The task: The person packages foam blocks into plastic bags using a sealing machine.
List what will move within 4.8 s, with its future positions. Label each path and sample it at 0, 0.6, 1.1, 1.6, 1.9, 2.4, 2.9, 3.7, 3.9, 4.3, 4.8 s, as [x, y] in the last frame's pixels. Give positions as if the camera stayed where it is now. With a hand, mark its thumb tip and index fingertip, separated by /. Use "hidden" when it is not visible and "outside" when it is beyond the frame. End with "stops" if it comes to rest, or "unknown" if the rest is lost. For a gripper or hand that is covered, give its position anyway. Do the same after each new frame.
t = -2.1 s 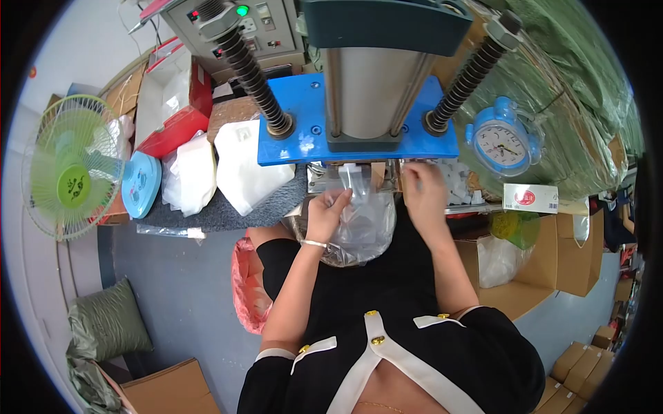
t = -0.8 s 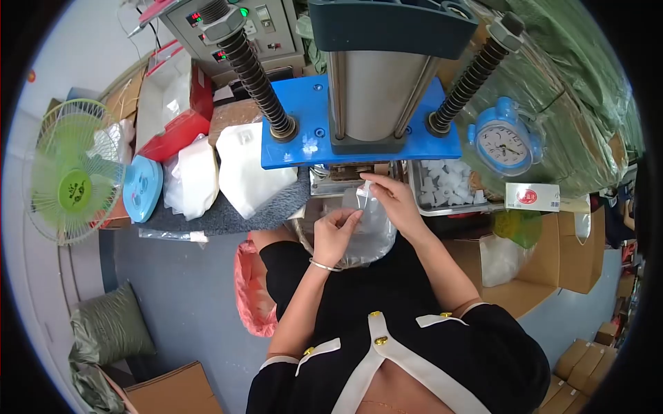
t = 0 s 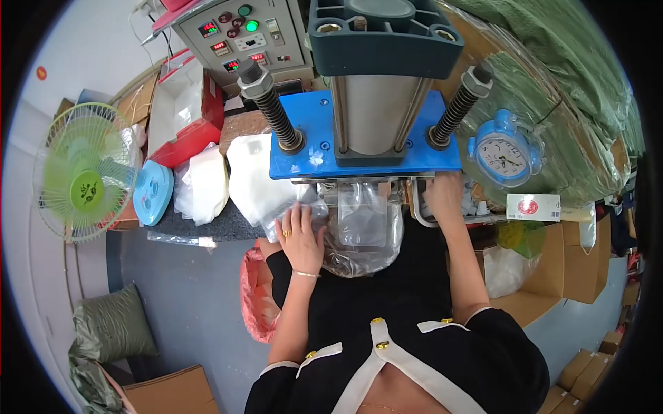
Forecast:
clear plastic bag: [293, 210] [366, 230] [366, 223] [366, 223] hidden hidden hidden hidden hidden hidden hidden
clear plastic bag: hidden hidden hidden [354, 212] [365, 229] [364, 220] [364, 220] hidden hidden hidden hidden
clear plastic bag: hidden hidden hidden [282, 204] [282, 204] [282, 204] [361, 217] [369, 214] [368, 220] [368, 220] hidden
small white block: hidden hidden hidden [381, 203] [367, 200] hidden hidden hidden hidden hidden hidden
small white block: hidden hidden hidden hidden hidden hidden hidden hidden hidden [389, 204] [358, 183]
left hand: [317, 225]/[305, 208] [364, 227]/[363, 230] [330, 197]/[313, 191] [345, 231]/[334, 231] [362, 230]/[360, 227] [323, 200]/[300, 188] [357, 237]/[345, 237] [365, 199]/[359, 209] [310, 196]/[280, 181] [338, 228]/[329, 230] [355, 202]/[355, 212]
right hand: [433, 177]/[433, 166] [367, 206]/[363, 195] [424, 174]/[423, 167] [391, 202]/[380, 190] [370, 197]/[363, 189] [427, 180]/[425, 167] [387, 204]/[388, 192] [437, 197]/[428, 188] [430, 190]/[427, 182] [398, 207]/[389, 199] [417, 188]/[415, 178]

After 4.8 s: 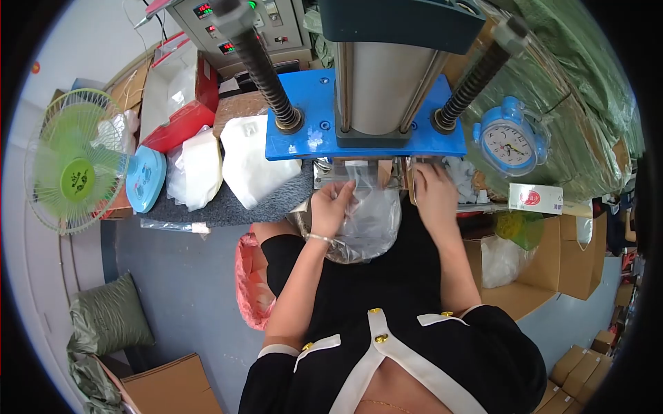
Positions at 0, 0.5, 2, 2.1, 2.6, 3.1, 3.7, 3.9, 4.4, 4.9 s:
clear plastic bag: hidden [298, 194] [366, 210] [366, 210] hidden hidden hidden hidden hidden hidden
clear plastic bag: hidden hidden [347, 195] [368, 206] [376, 212] [367, 201] [363, 206] [363, 206] hidden hidden
clear plastic bag: hidden hidden hidden hidden hidden hidden [327, 193] [368, 208] [365, 198] [361, 203]
small white block: hidden hidden [397, 192] [387, 189] [380, 185] hidden hidden hidden hidden hidden
small white block: hidden hidden hidden hidden hidden hidden [399, 186] [371, 181] hidden hidden
left hand: [353, 186]/[353, 197] [309, 214]/[294, 197] [325, 212]/[320, 212] [352, 217]/[343, 217] [371, 215]/[371, 215] [356, 185]/[358, 192] [316, 214]/[309, 213] [359, 216]/[353, 216] [356, 187]/[351, 200] [296, 210]/[292, 211]
right hand: [418, 173]/[417, 163] [431, 167]/[435, 157] [404, 188]/[400, 179] [394, 186]/[388, 176] [383, 181]/[381, 174] [432, 197]/[428, 193] [408, 187]/[404, 172] [380, 181]/[369, 171] [429, 170]/[433, 173] [426, 173]/[424, 172]

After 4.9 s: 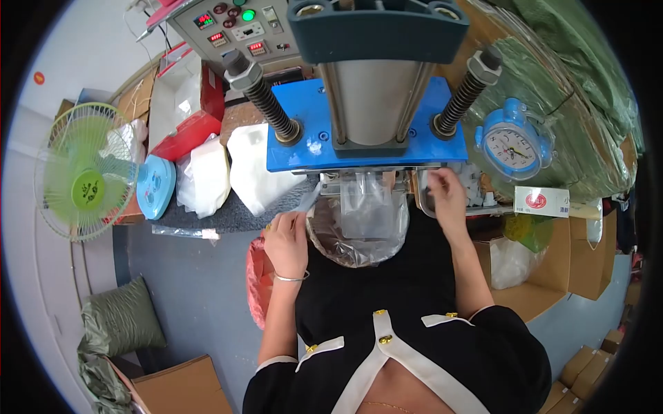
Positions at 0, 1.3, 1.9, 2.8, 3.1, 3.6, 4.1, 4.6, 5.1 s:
clear plastic bag: [306, 201] [365, 213] hidden hidden hidden hidden hidden hidden hidden
clear plastic bag: hidden [328, 200] [374, 211] [374, 215] hidden hidden hidden hidden hidden
clear plastic bag: hidden hidden hidden [357, 203] [370, 220] [369, 213] [369, 213] hidden hidden
clear plastic bag: hidden hidden hidden hidden hidden hidden [347, 200] [368, 205] [367, 208]
small white block: hidden [405, 187] [377, 180] hidden hidden hidden hidden hidden hidden
small white block: hidden hidden hidden [395, 194] [370, 191] hidden hidden hidden hidden
small white block: hidden hidden hidden hidden hidden hidden [405, 188] [366, 174] [365, 174]
left hand: [302, 216]/[297, 218] [317, 218]/[310, 220] [372, 215]/[371, 213] [341, 222]/[333, 221] [369, 215]/[369, 215] [309, 183]/[280, 168] [335, 217]/[325, 219] [363, 203]/[363, 208] [313, 198]/[284, 181]
right hand: [431, 177]/[429, 176] [407, 188]/[410, 176] [387, 182]/[388, 173] [400, 191]/[401, 180] [372, 184]/[373, 178] [434, 175]/[430, 164] [410, 193]/[409, 175] [405, 174]/[405, 165] [432, 169]/[432, 155]

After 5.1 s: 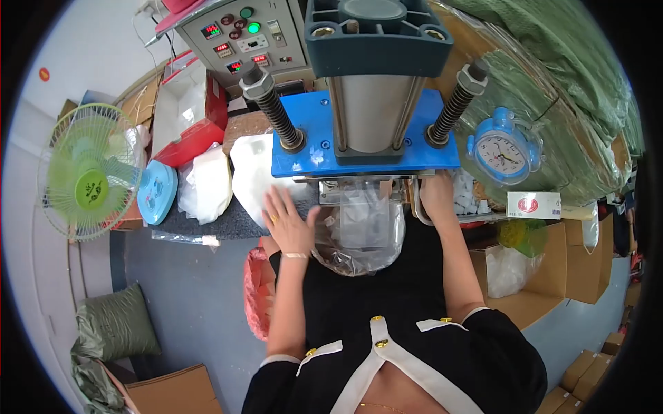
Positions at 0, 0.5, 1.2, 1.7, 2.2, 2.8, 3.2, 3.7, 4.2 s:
clear plastic bag: [285, 195] [365, 220] [367, 213] [366, 218] hidden hidden hidden hidden hidden
clear plastic bag: hidden hidden hidden [320, 213] [369, 219] [364, 218] [364, 218] hidden hidden
clear plastic bag: hidden hidden hidden hidden hidden [287, 196] [291, 208] [347, 219] [366, 258]
small white block: hidden hidden hidden [414, 193] [370, 192] hidden hidden hidden hidden
small white block: hidden hidden hidden hidden hidden hidden [434, 188] [399, 208] hidden
left hand: [313, 207]/[285, 189] [348, 227]/[341, 228] [361, 199]/[358, 210] [309, 225]/[304, 223] [364, 220]/[364, 222] [318, 213]/[291, 196] [295, 215]/[293, 214] [318, 220]/[313, 221] [371, 271]/[365, 271]
right hand: [428, 179]/[427, 166] [400, 202]/[395, 200] [432, 195]/[436, 192] [419, 193]/[419, 188] [390, 191]/[389, 185] [429, 189]/[426, 175] [433, 191]/[431, 187] [410, 188]/[397, 191] [372, 244]/[374, 245]

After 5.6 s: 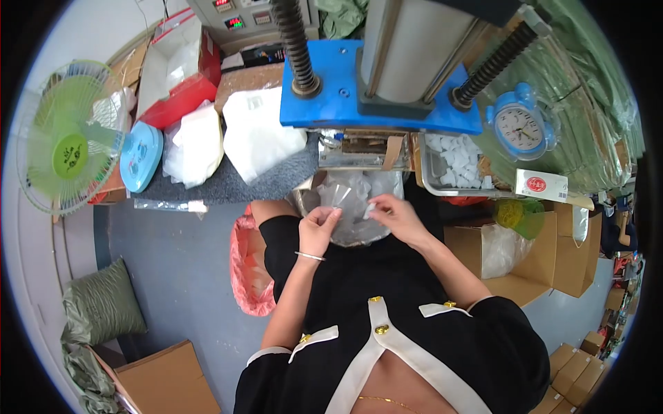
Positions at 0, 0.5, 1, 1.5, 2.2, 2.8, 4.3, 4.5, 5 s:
clear plastic bag: [343, 203] [379, 195] [384, 181] [384, 181] hidden hidden hidden hidden hidden
clear plastic bag: hidden hidden hidden [360, 175] [374, 193] [366, 182] hidden hidden hidden
clear plastic bag: hidden hidden hidden hidden hidden [271, 147] [369, 182] [369, 182] hidden
clear plastic bag: hidden hidden hidden hidden hidden hidden [273, 143] [298, 174] [379, 190]
small white block: [370, 210] [376, 168] hidden hidden hidden hidden hidden hidden hidden
small white block: hidden hidden hidden [402, 167] [381, 161] hidden hidden hidden hidden
small white block: hidden hidden hidden hidden hidden hidden hidden [449, 158] [378, 161]
left hand: [338, 210]/[338, 211] [367, 196]/[366, 197] [343, 156]/[317, 149] [347, 193]/[337, 192] [374, 189]/[373, 187] [315, 166]/[285, 145] [310, 161]/[281, 140] [307, 189]/[301, 186] [371, 189]/[368, 190]
right hand: [370, 210]/[370, 205] [379, 167]/[377, 160] [432, 168]/[431, 161] [411, 163]/[402, 151] [387, 160]/[380, 150] [432, 150]/[434, 148] [433, 143]/[434, 133] [436, 152]/[443, 145] [382, 159]/[380, 151]

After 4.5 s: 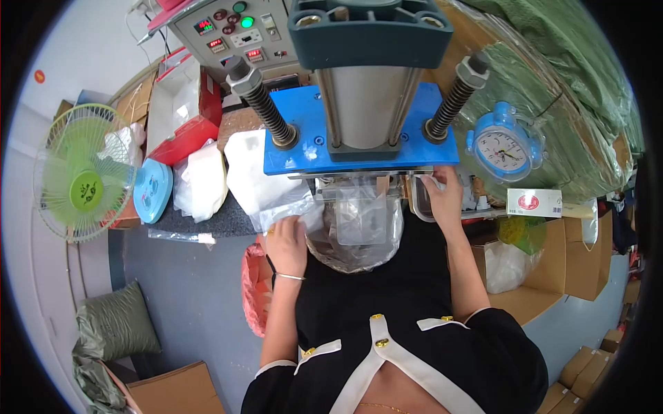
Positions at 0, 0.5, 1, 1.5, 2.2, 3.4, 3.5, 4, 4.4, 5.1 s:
clear plastic bag: [291, 211] [363, 225] [360, 214] [360, 214] hidden hidden hidden hidden hidden hidden
clear plastic bag: hidden [279, 202] [276, 202] [337, 209] [361, 209] hidden hidden hidden hidden hidden
clear plastic bag: hidden hidden hidden hidden hidden hidden hidden [292, 207] [365, 220] [361, 212]
small white block: [438, 184] [366, 195] hidden hidden hidden hidden hidden hidden hidden hidden
small white block: hidden hidden hidden hidden hidden hidden hidden [432, 178] [374, 199] hidden
left hand: [303, 223]/[298, 220] [362, 220]/[360, 221] [320, 200]/[300, 186] [325, 224]/[317, 224] [354, 193]/[352, 204] [355, 195]/[355, 205] [354, 199]/[346, 203] [300, 219]/[294, 214] [360, 228]/[356, 229] [315, 189]/[287, 179]
right hand: [425, 179]/[432, 171] [369, 192]/[368, 184] [426, 176]/[424, 161] [409, 194]/[408, 189] [425, 195]/[426, 186] [424, 173]/[423, 165] [423, 175]/[420, 162] [425, 175]/[427, 170] [384, 192]/[376, 189] [426, 172]/[424, 156]

